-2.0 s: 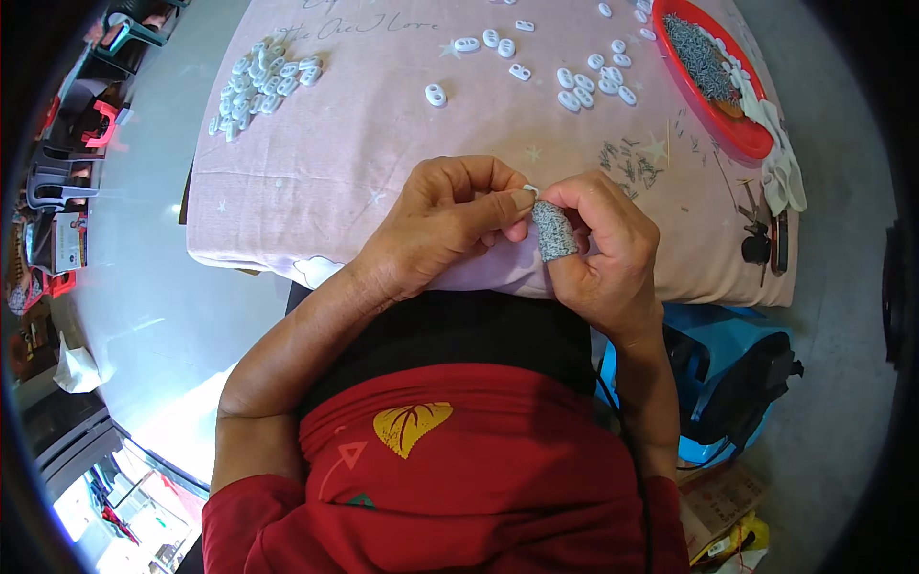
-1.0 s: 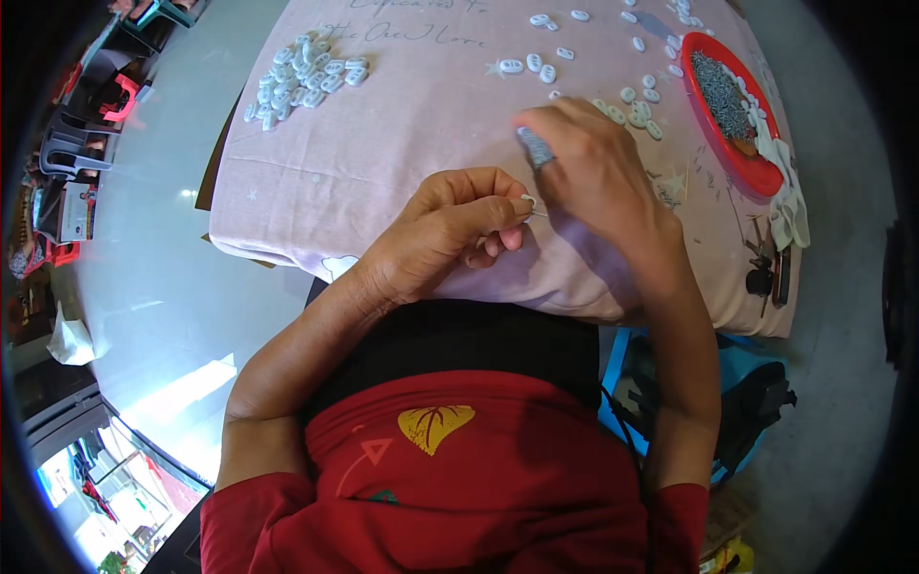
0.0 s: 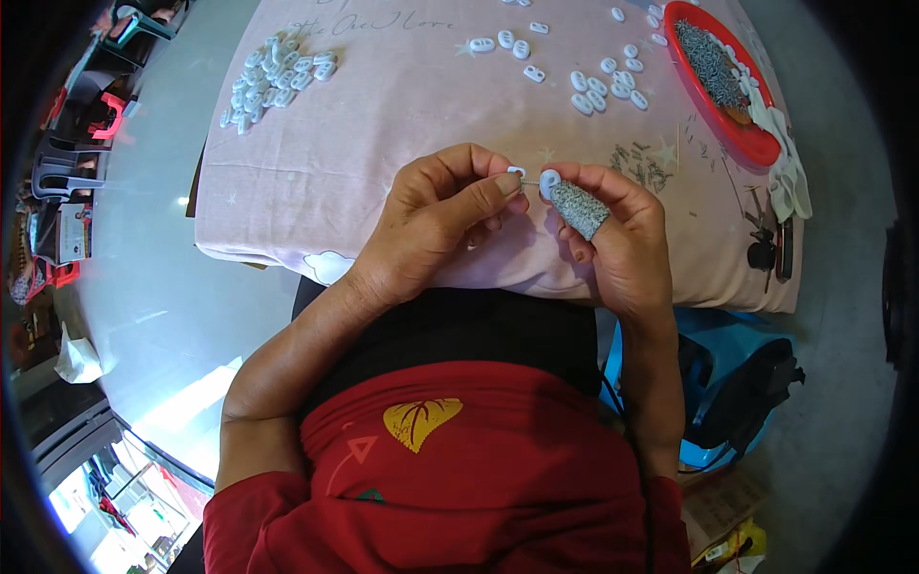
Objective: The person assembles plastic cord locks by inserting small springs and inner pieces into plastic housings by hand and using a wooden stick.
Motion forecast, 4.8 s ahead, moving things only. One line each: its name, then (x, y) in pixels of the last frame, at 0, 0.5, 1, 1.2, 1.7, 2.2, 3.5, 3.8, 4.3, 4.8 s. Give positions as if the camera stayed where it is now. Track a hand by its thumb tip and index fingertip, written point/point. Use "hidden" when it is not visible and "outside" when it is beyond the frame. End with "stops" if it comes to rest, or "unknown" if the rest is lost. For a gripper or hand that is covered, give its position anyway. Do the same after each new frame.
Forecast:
white oval cord lock housing: (550, 184) (555, 188) (555, 189) (552, 189) (547, 189) (544, 189) (536, 187) (529, 179) (534, 179) (547, 188)
right hand: (564, 194)/(550, 172) (570, 197)/(556, 175) (572, 200)/(555, 177) (565, 201)/(551, 180) (559, 200)/(550, 179) (556, 200)/(546, 179) (551, 200)/(541, 178) (545, 194)/(532, 174) (542, 213)/(539, 165) (546, 213)/(554, 168)

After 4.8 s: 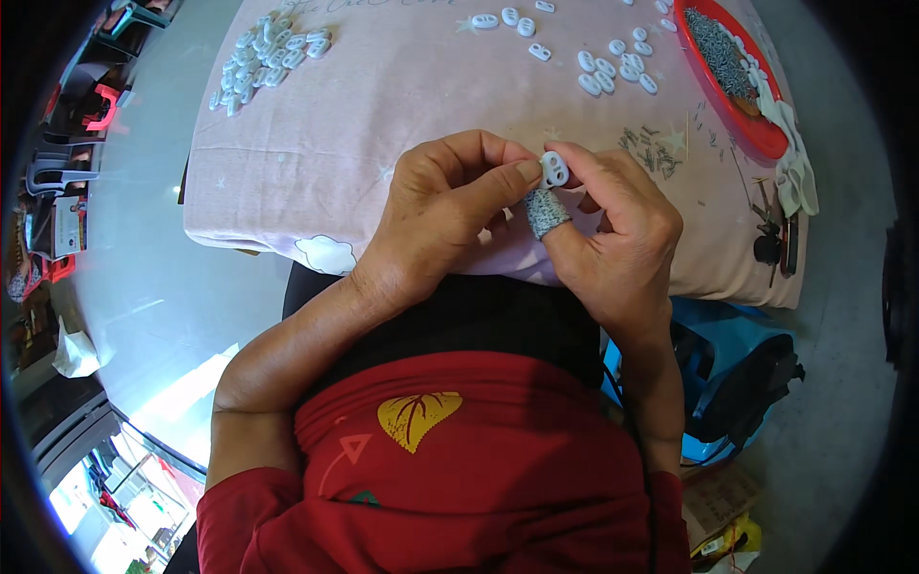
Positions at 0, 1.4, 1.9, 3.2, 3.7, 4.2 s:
white oval cord lock housing: (554, 169) (547, 189) (547, 181) hidden (550, 166) (545, 167)
right hand: (551, 196)/(561, 149) (571, 210)/(557, 188) (562, 201)/(545, 154) (555, 189)/(567, 186) (575, 194)/(570, 146) (566, 194)/(557, 151)

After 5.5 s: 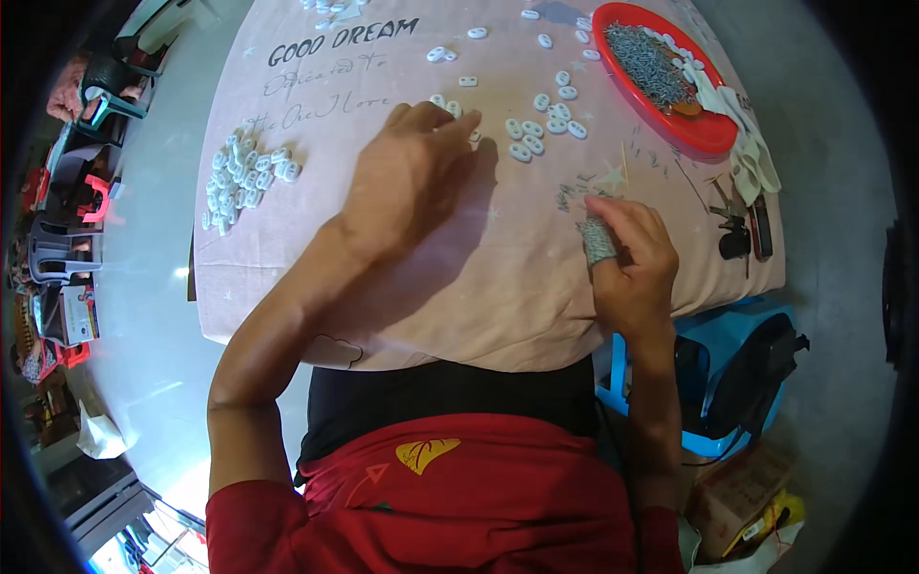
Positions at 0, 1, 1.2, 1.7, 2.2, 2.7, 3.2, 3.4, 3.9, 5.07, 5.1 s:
small white cord lock inner piece: (474, 136) (477, 177) (482, 173) hidden hidden hidden hidden (504, 238) hidden hidden hidden
small metal spring: hidden hidden hidden hidden hidden hidden (582, 222) (572, 224) (545, 231) (515, 231) (516, 231)
left hand: (462, 155)/(472, 130) (477, 181)/(481, 162) (477, 174)/(475, 155) (476, 180)/(471, 172) (495, 240)/(493, 232) (503, 252)/(500, 246) (499, 244)/(500, 235) (493, 238)/(501, 225) (502, 242)/(509, 229) (501, 238)/(506, 236) (502, 238)/(507, 237)
right hand: (601, 233)/(591, 203) (625, 200)/(608, 174) (615, 191)/(598, 175) (619, 201)/(609, 188) (618, 223)/(605, 202) (616, 253)/(601, 228) (611, 241)/(602, 221) (580, 243)/(568, 224) (568, 250)/(562, 231) (535, 254)/(532, 234) (536, 255)/(534, 234)

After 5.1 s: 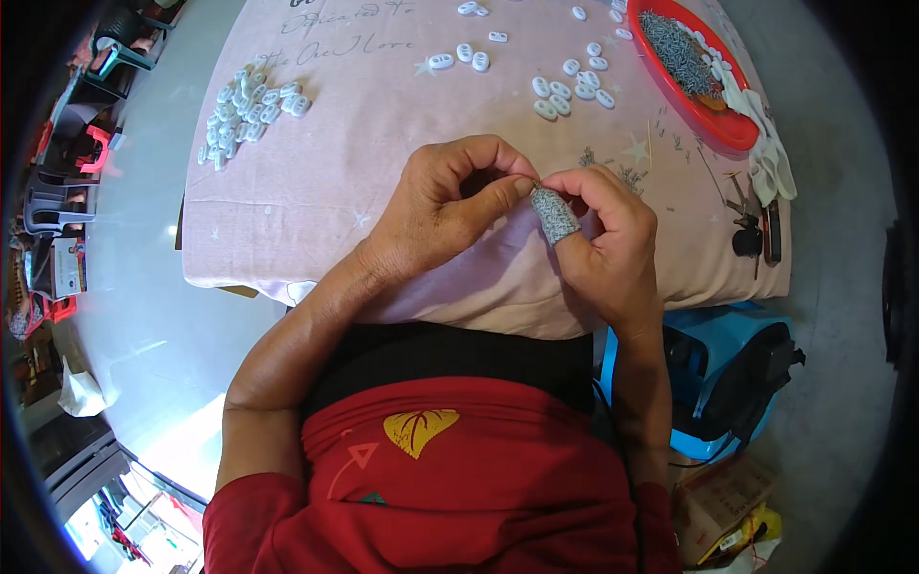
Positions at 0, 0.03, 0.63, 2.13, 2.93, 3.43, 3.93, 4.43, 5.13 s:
left hand: (522, 189)/(526, 189) (523, 189)/(526, 190) (525, 203)/(526, 200) (528, 187)/(531, 192) (514, 192)/(536, 170) (515, 190)/(527, 177) (520, 193)/(533, 180) (519, 195)/(530, 182) (510, 180)/(521, 172)
right hand: (555, 211)/(555, 189) (555, 212)/(556, 189) (558, 221)/(560, 199) (576, 211)/(572, 179) (554, 211)/(554, 190) (553, 212)/(550, 192) (550, 214)/(550, 197) (544, 218)/(545, 197) (545, 212)/(536, 182)

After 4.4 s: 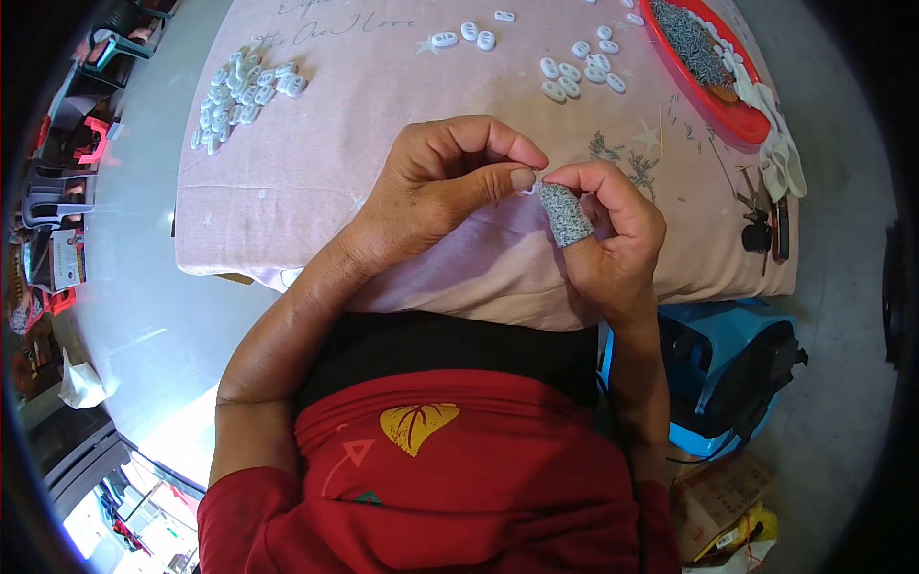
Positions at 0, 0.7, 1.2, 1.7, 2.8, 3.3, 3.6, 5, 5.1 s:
small white cord lock inner piece: (534, 184) (525, 168) (527, 173) (520, 175) (523, 162) (524, 159) (523, 155) (522, 148) (520, 147)
small metal spring: (541, 181) (531, 162) (532, 171) hidden hidden hidden hidden (532, 151) (533, 150)
left hand: (526, 178)/(538, 165) (517, 162)/(528, 154) (519, 163)/(530, 157) (516, 166)/(526, 153) (520, 162)/(523, 161) (522, 159)/(523, 163) (519, 153)/(522, 156) (518, 146)/(522, 156) (515, 144)/(520, 154)
right hand: (551, 204)/(553, 182) (553, 197)/(544, 165) (556, 194)/(553, 172) (539, 185)/(540, 170) (548, 184)/(546, 168) (541, 182)/(540, 165) (545, 182)/(545, 163) (551, 180)/(550, 152) (559, 177)/(557, 147)

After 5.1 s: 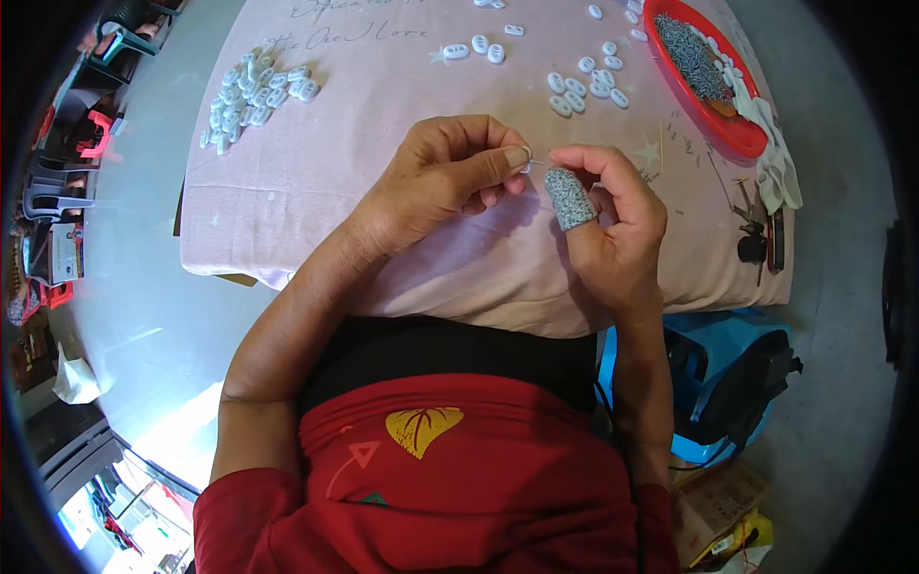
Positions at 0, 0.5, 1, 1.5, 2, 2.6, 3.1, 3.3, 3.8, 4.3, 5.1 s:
small white cord lock inner piece: (527, 159) (523, 165) (496, 151) (510, 157) (511, 161) (480, 133) (473, 121) (470, 121) (477, 153) (474, 144) (494, 163)
white oval cord lock housing: (560, 105) (560, 105) (552, 115) (535, 156) (531, 156) (516, 142) (516, 142) (516, 142) (516, 142) (512, 148) (516, 169)
small metal spring: (540, 162) (532, 167) (510, 151) (519, 157) (506, 143) (490, 128) (482, 116) (479, 116) (488, 149) (486, 141) (505, 162)
left hand: (523, 156)/(527, 166) (523, 160)/(523, 167) (491, 145)/(496, 153) (502, 149)/(518, 149) (503, 159)/(514, 161) (466, 123)/(484, 126) (457, 117)/(471, 115) (455, 116)/(468, 114) (460, 138)/(475, 142) (460, 135)/(477, 135) (485, 152)/(496, 157)
right hand: (564, 189)/(563, 160) (564, 184)/(560, 161) (582, 131)/(567, 109) (561, 179)/(542, 140) (547, 181)/(529, 131) (697, 340)/(690, 309) (677, 395)/(677, 365) (673, 389)/(675, 356) (594, 193)/(588, 159) (541, 165)/(536, 150) (536, 198)/(520, 152)

